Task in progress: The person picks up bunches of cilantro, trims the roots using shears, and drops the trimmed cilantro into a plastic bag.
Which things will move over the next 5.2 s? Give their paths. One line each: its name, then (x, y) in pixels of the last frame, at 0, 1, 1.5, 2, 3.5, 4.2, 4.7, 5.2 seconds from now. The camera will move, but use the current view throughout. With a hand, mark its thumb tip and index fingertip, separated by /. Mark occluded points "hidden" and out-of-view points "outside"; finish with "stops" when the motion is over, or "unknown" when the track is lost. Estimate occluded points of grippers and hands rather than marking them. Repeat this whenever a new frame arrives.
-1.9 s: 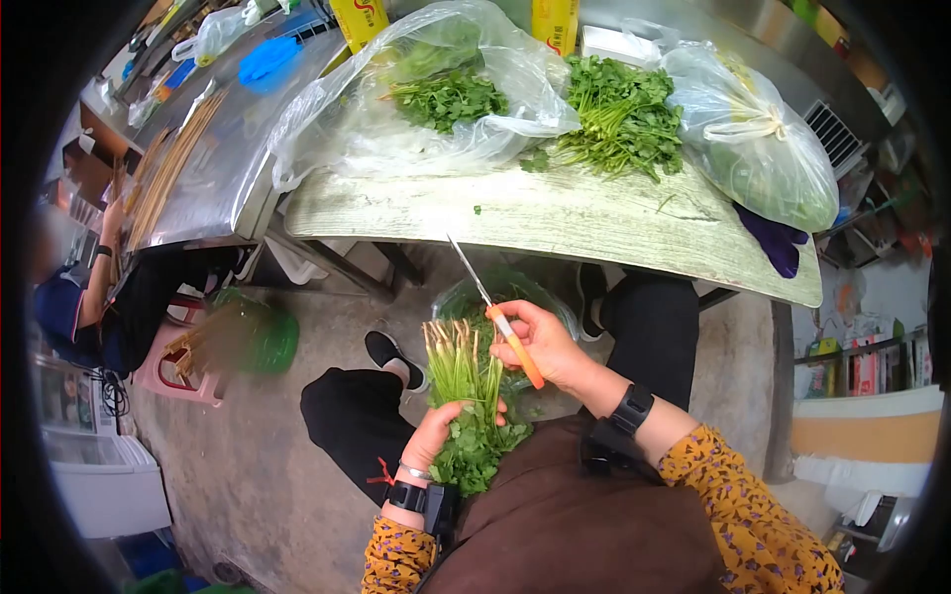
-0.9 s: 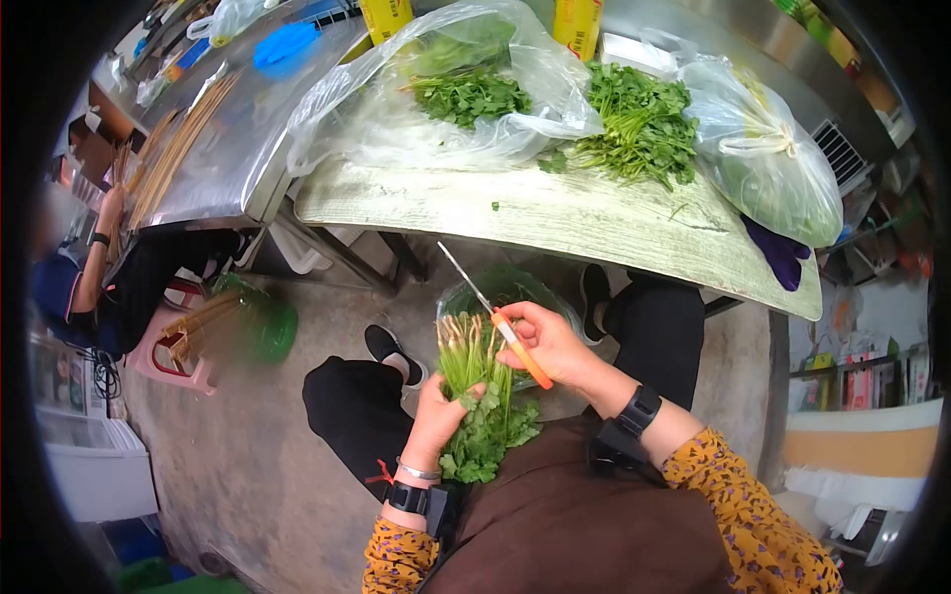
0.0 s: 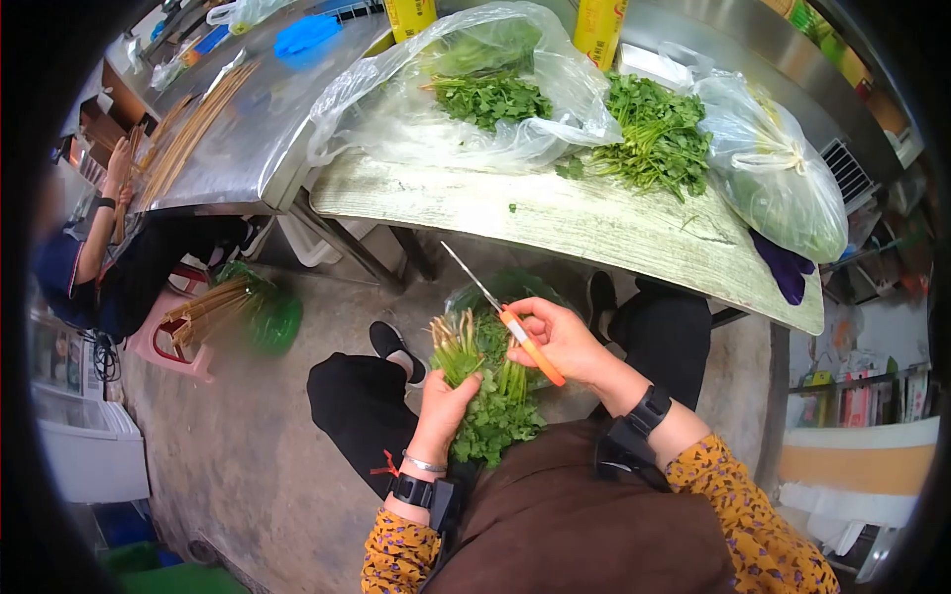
orange-handled shears: (505, 313) (508, 308) (505, 309) (501, 314) (567, 371) (573, 365) (569, 371) (572, 377)
left hand: (481, 375)/(482, 358) (498, 377)/(498, 360) (490, 367)/(493, 358) (487, 365)/(498, 356) (494, 359)/(496, 356) (492, 352)/(492, 352) (500, 360)/(494, 353) (509, 369)/(505, 363)
right hand: (509, 355)/(504, 315) (506, 347)/(505, 311) (504, 347)/(504, 313) (498, 351)/(499, 316) (574, 400)/(564, 365) (578, 390)/(573, 368) (578, 400)/(575, 372) (580, 402)/(572, 376)

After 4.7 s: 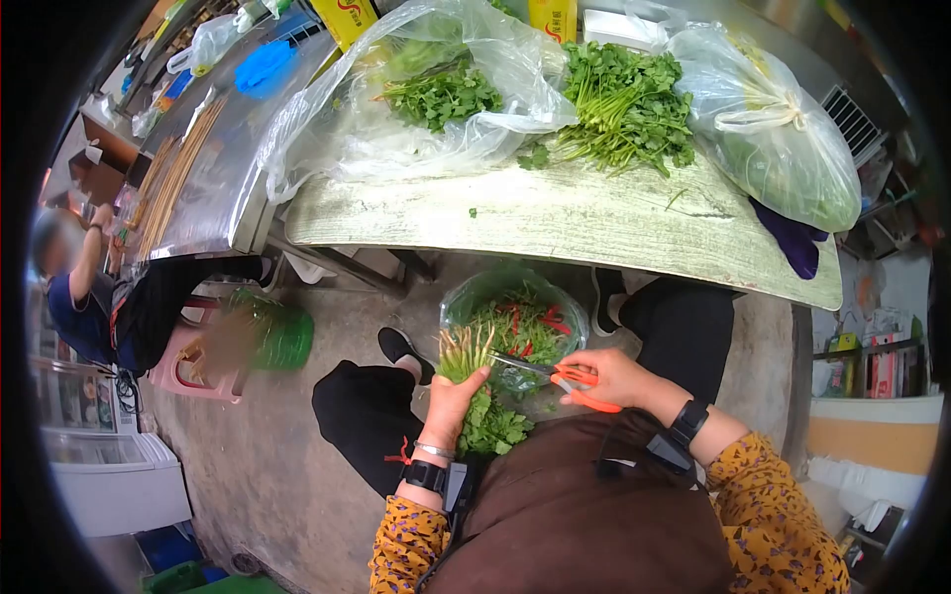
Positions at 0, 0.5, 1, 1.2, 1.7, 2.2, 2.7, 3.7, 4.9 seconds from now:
bunch of cilantro: (475, 398) (481, 402) (477, 398) (481, 399) (486, 400) (489, 402) (491, 405) (494, 403) (513, 403)
left hand: (485, 367)/(480, 359) (493, 376)/(492, 369) (481, 371)/(482, 364) (488, 373)/(488, 368) (496, 379)/(500, 378) (497, 379)/(508, 380) (496, 382)/(510, 385) (499, 377)/(510, 378) (525, 384)/(532, 389)

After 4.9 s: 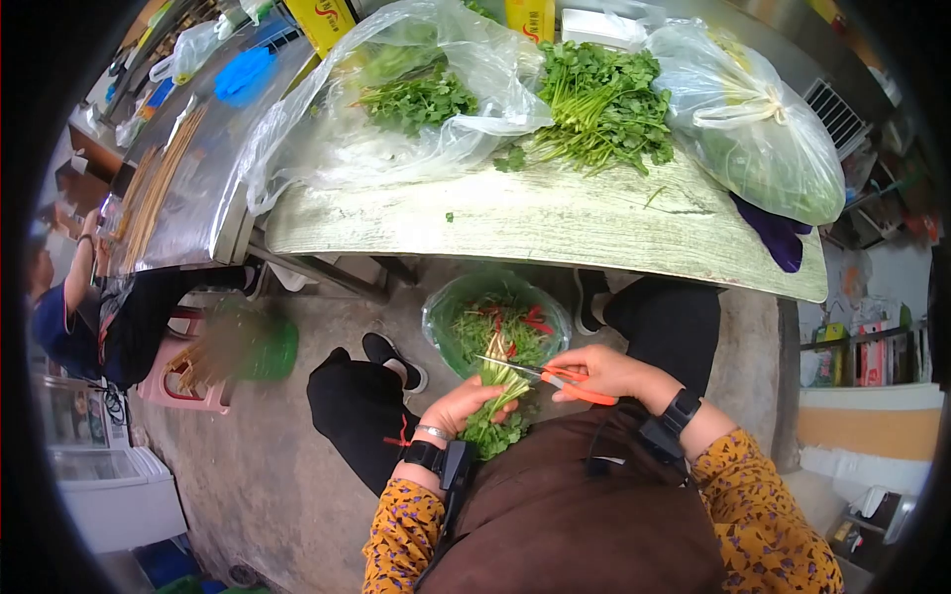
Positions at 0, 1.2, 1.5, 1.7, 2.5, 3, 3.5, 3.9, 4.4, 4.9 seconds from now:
orange-handled shears: (547, 376) (567, 391) (562, 384) (559, 385) (573, 385) (572, 388) (569, 379) (628, 313) (709, 224) (709, 224)
bunch of cilantro: (496, 405) (427, 392) (433, 398) (436, 400) (430, 397) (432, 398) (435, 399) (462, 386) (475, 364) (477, 350)
left hand: (507, 386)/(515, 391) (475, 384)/(471, 364) (482, 387)/(474, 368) (493, 384)/(481, 371) (476, 396)/(487, 372) (475, 396)/(497, 358) (480, 398)/(481, 350) (477, 369)/(471, 361) (430, 333)/(432, 325) (440, 325)/(464, 318)
right hand: (557, 403)/(548, 375) (584, 414)/(565, 375) (582, 406)/(563, 373) (575, 412)/(561, 377) (584, 420)/(575, 377) (583, 421)/(575, 383) (573, 413)/(571, 384) (625, 351)/(648, 305) (645, 294)/(652, 241) (515, 352)/(501, 326)

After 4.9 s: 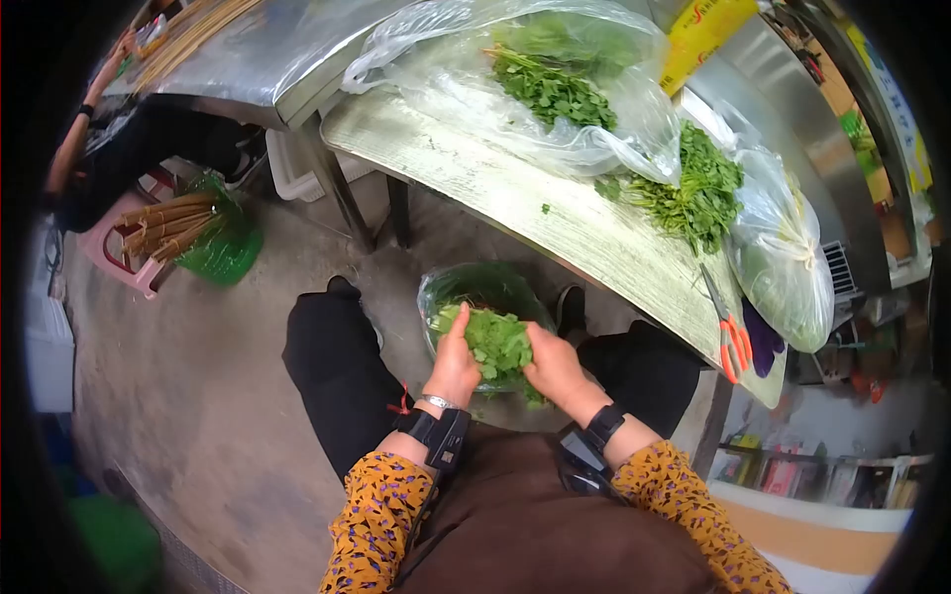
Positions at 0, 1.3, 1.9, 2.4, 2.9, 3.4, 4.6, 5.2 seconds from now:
bunch of cilantro: (490, 342) (503, 349) (502, 387) (480, 390) (469, 381) (471, 392) (493, 392) (473, 380)
left hand: (465, 304)/(486, 306) (510, 336)/(522, 349) (521, 389)/(522, 374) (490, 402)/(492, 377) (480, 395)/(482, 368) (490, 396)/(487, 374) (515, 403)/(511, 388) (488, 368)/(486, 356)
right hand: (526, 358)/(525, 329) (527, 384)/(543, 359) (549, 382)/(544, 356) (527, 336)/(513, 349) (533, 318)/(517, 321) (532, 321)/(535, 306) (520, 332)/(507, 330) (527, 324)/(515, 330)

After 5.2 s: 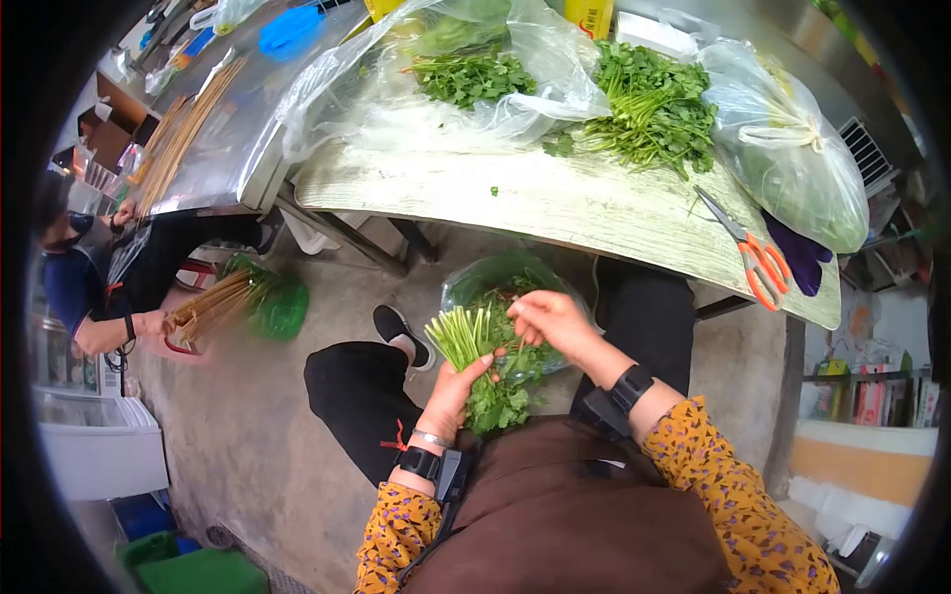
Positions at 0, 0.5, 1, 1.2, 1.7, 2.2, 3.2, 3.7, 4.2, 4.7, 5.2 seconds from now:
bunch of cilantro: (481, 371) (497, 369) (504, 361) (504, 366) (502, 367) (504, 367) (503, 364) (502, 366) (505, 370) (511, 374) (516, 377)
left hand: (491, 357)/(492, 346) (508, 361)/(505, 346) (487, 346)/(510, 341) (512, 351)/(514, 339) (505, 350)/(510, 336) (503, 344)/(507, 334) (500, 337)/(501, 326) (493, 337)/(500, 340) (502, 344)/(507, 337) (517, 352)/(516, 339) (522, 358)/(525, 346)
right hand: (520, 306)/(512, 315) (497, 337)/(492, 326) (511, 319)/(501, 325) (501, 330)/(496, 332) (506, 324)/(501, 324) (510, 328)/(513, 325) (509, 325)/(507, 324) (525, 312)/(527, 318) (508, 321)/(506, 333) (507, 322)/(507, 333) (498, 340)/(489, 334)

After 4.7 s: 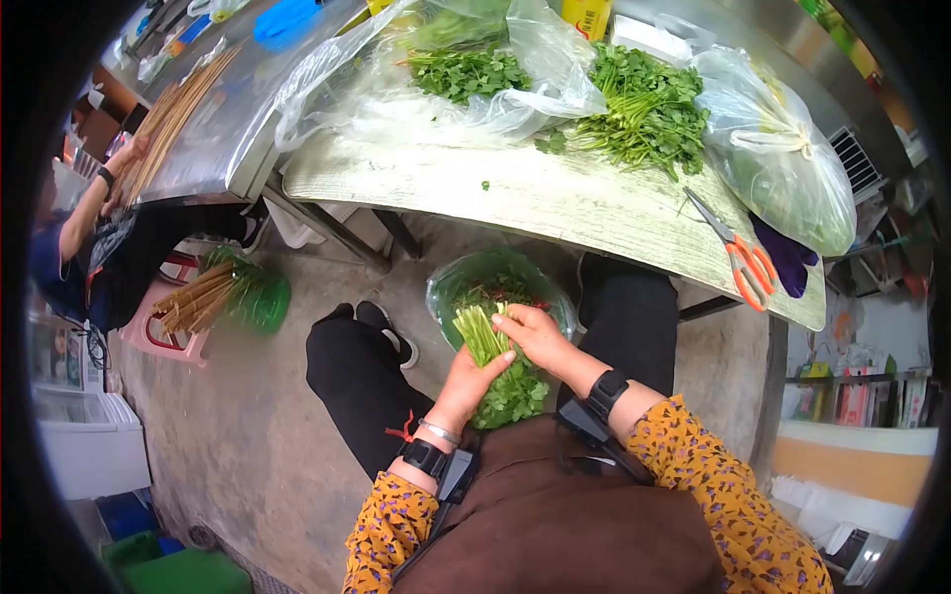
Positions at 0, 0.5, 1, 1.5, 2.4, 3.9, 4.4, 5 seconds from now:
bunch of cilantro: (498, 370) (503, 373) (503, 367) (515, 378) (520, 338) (650, 85) (647, 74) (647, 74)
left hand: (504, 348)/(502, 335) (509, 355)/(512, 342) (495, 345)/(506, 334) (521, 368)/(508, 333) (451, 340)/(464, 327) (445, 335)/(451, 331) (465, 338)/(470, 329) (458, 288)/(462, 279)
right hand: (494, 318)/(494, 329) (486, 336)/(476, 329) (497, 323)/(485, 326) (479, 357)/(466, 351) (578, 273)/(564, 280) (622, 100)/(626, 88) (622, 125)/(622, 51) (428, 81)/(450, 54)

